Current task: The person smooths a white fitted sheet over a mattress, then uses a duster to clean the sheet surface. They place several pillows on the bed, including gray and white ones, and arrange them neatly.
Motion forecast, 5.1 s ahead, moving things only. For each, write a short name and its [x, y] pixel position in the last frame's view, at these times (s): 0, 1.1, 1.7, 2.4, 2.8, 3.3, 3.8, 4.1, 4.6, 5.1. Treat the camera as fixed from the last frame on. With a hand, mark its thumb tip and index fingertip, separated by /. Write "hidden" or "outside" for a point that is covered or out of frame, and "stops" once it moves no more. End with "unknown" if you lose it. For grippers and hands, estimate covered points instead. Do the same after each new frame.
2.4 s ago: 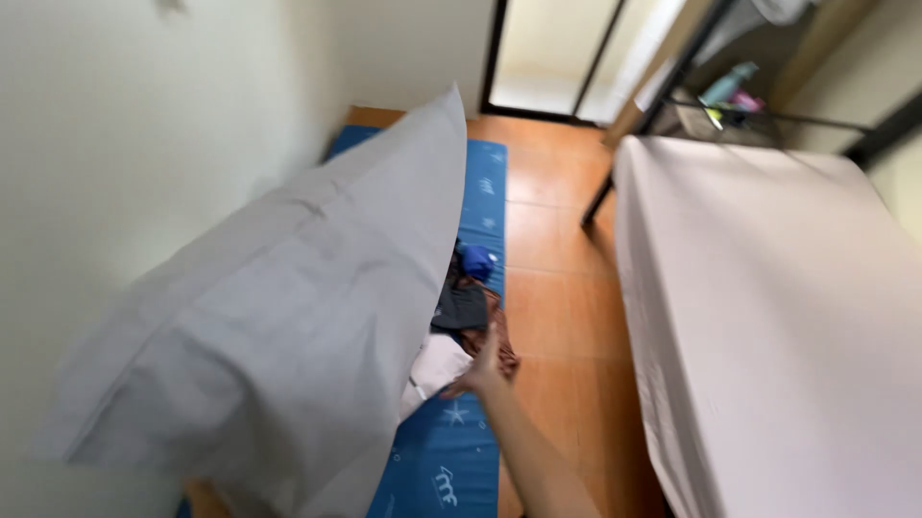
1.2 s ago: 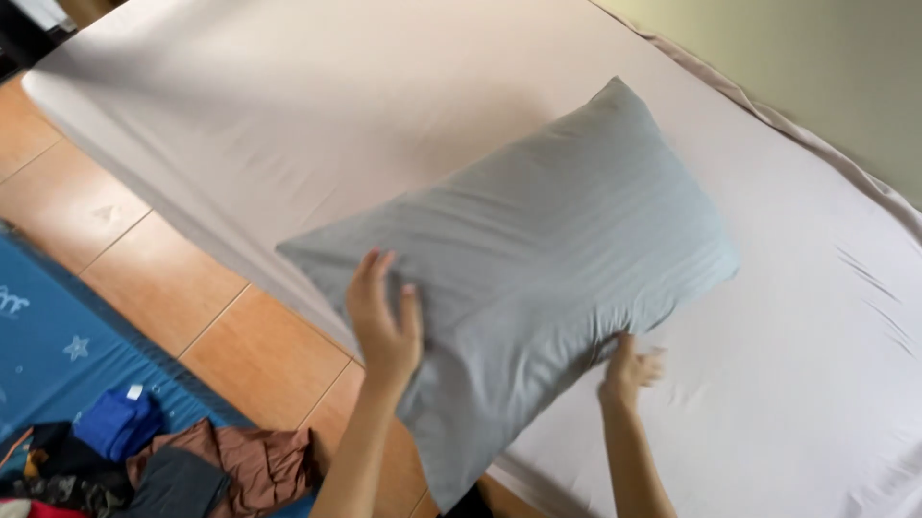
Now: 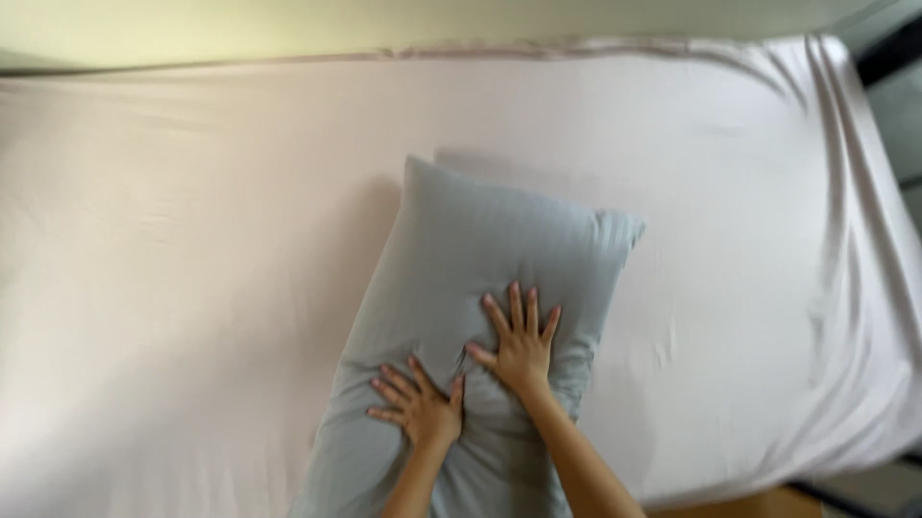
light gray pillow: [468, 353] [571, 280] [809, 136] [810, 154] [862, 175] stops
left hand: [462, 377]/[407, 357] [459, 294]/[442, 305] [749, 180]/[694, 165] [640, 274]/[633, 241] [630, 294]/[633, 263] [681, 382]/[692, 354] outside outside outside outside
right hand: [467, 348]/[489, 297] [667, 338]/[652, 349] [901, 144]/outside [742, 218]/[801, 182] [728, 290]/[771, 269] [755, 460]/[801, 459] outside outside outside outside

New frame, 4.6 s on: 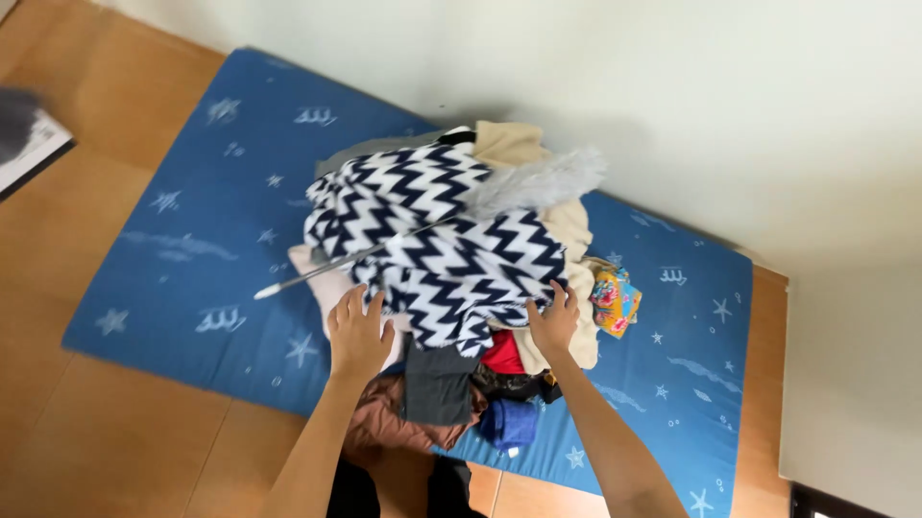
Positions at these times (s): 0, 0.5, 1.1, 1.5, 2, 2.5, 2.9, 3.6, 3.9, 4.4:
dark gray-blue pillow: [360, 151] [360, 151] [360, 151] [360, 151] [360, 151] [475, 200] [444, 178] [150, 142] [102, 293] outside
fluffy gray duster: [519, 190] [568, 166] [485, 126] [418, 129] [408, 137] [376, 173] [278, 138] stops
navy and white chevron blanket: [432, 245] [480, 223] [548, 251] [580, 236] [684, 303] [684, 303] [684, 303] [684, 303] hidden hidden
beige blanket: [569, 237] [569, 237] [569, 237] [608, 147] [604, 273] [604, 273] [604, 273] [604, 273] [604, 273] hidden
left hand: [389, 318]/[379, 288] [428, 258]/[416, 247] [365, 255]/[359, 250] [330, 263]/[325, 265] [331, 266]/[327, 269] [328, 287]/[316, 273] [342, 319]/[333, 303] [118, 134]/[92, 125] outside unknown
right hand: [527, 300]/[550, 278] [562, 262]/[589, 262] [450, 274]/[472, 222] [589, 270]/[583, 235] [520, 268]/[522, 244] [471, 255]/[471, 248] [537, 201]/[536, 190] [364, 231]/[385, 77] [410, 177]/[387, 185] outside

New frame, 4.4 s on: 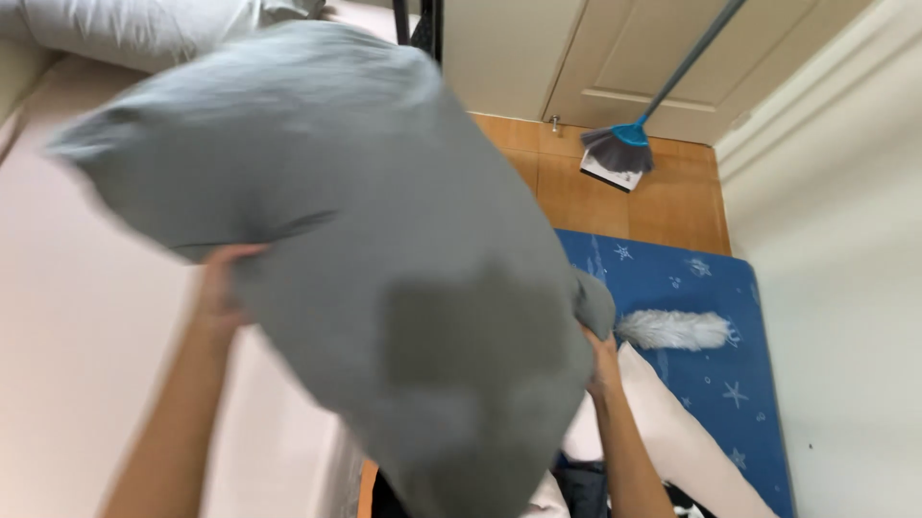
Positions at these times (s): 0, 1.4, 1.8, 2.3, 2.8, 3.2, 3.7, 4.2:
light gray pillow: [144, 26] [144, 26] [144, 26] [144, 26] outside outside outside outside
dark gray-blue pillow: [389, 259] [91, 254] [60, 272] [92, 303] [92, 303] [92, 303] [264, 251] [135, 231]
left hand: [250, 250]/[269, 244] [166, 214]/[114, 193] [168, 219]/[97, 192] [188, 223]/[111, 196] [146, 241]/[79, 222] outside outside outside
right hand: [575, 319]/[586, 297] [206, 211]/[225, 172] [203, 219]/[223, 185] [222, 47]/[251, 68] [151, 6]/[151, 31] [84, 62]/[78, 39] [38, 215]/[23, 206] [113, 145]/[132, 129]

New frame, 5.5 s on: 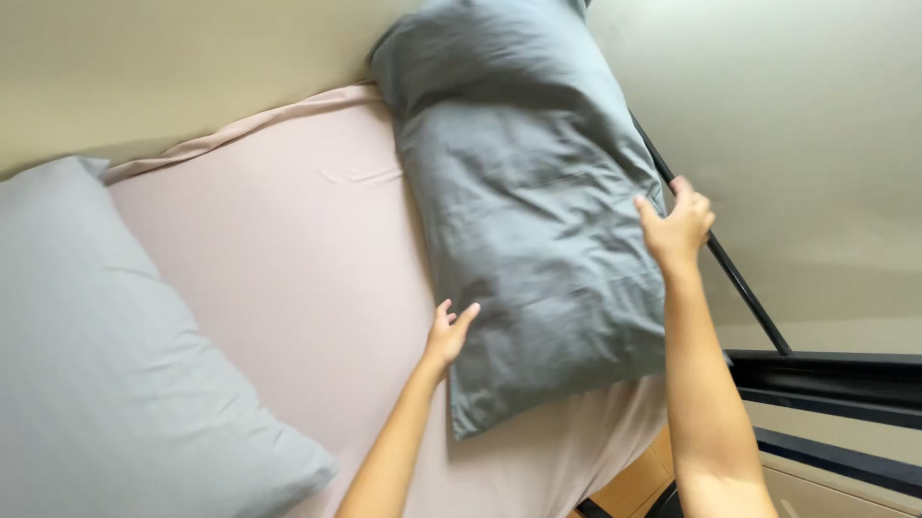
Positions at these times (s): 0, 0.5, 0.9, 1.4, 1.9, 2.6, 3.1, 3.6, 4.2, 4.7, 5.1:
light gray pillow: [115, 367] [115, 367] [115, 367] [115, 367] [20, 373] [3, 368] [233, 268] [549, 219] [539, 192] [565, 177] [552, 224]
dark gray-blue pillow: [533, 216] [579, 172] [589, 184] [602, 145] [424, 276] stops
left hand: [470, 310]/[445, 302] [531, 289]/[530, 286] [541, 346]/[536, 342] [420, 313]/[416, 298] [220, 361]/[191, 332] outside [126, 381]/[189, 363] [483, 300]/[437, 278] [527, 308]/[485, 278] [557, 283]/[486, 260] [499, 404]/[466, 353]
right hand: [633, 206]/[678, 184] [696, 236]/[706, 252] [667, 243]/[714, 222] [580, 260]/[621, 232] [518, 271]/[568, 265] [62, 435]/[125, 401] [314, 350]/[326, 359] [735, 222]/[786, 225] [517, 224]/[575, 178] [552, 198]/[606, 160] [584, 228]/[625, 204]

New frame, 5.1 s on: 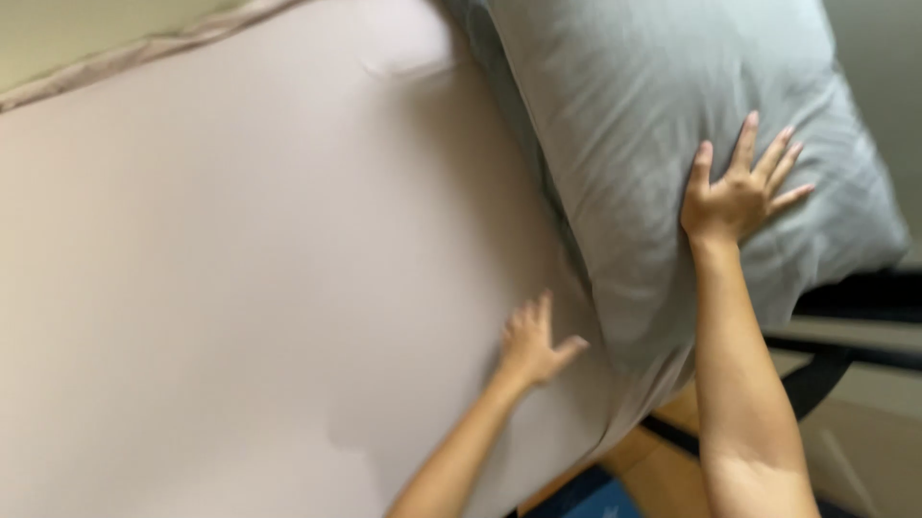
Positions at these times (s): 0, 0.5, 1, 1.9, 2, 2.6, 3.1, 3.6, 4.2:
light gray pillow: [691, 144] [709, 22] stops
small pale pink pillow: hidden hidden outside outside outside outside outside outside [664, 474]
left hand: [580, 343]/[541, 290] [445, 448]/[432, 403] outside outside outside outside outside outside outside
right hand: [696, 147]/[751, 114] [602, 365]/[653, 328] outside outside outside outside outside outside outside

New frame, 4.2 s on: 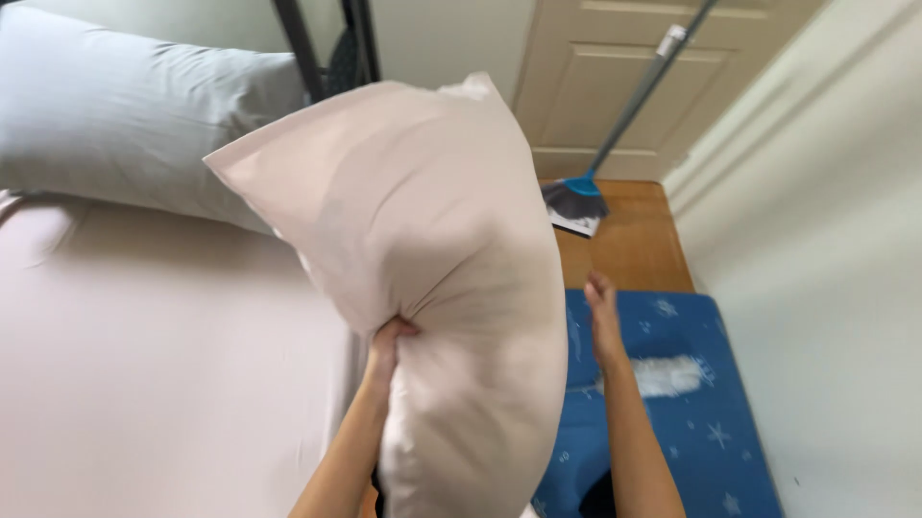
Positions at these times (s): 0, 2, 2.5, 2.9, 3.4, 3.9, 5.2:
small pale pink pillow: [439, 281] [150, 408] [182, 415] [192, 427] [170, 431] [95, 450] [125, 442]
left hand: [404, 328]/[411, 329] [193, 454]/[148, 442] [154, 426]/[109, 439] outside outside outside outside

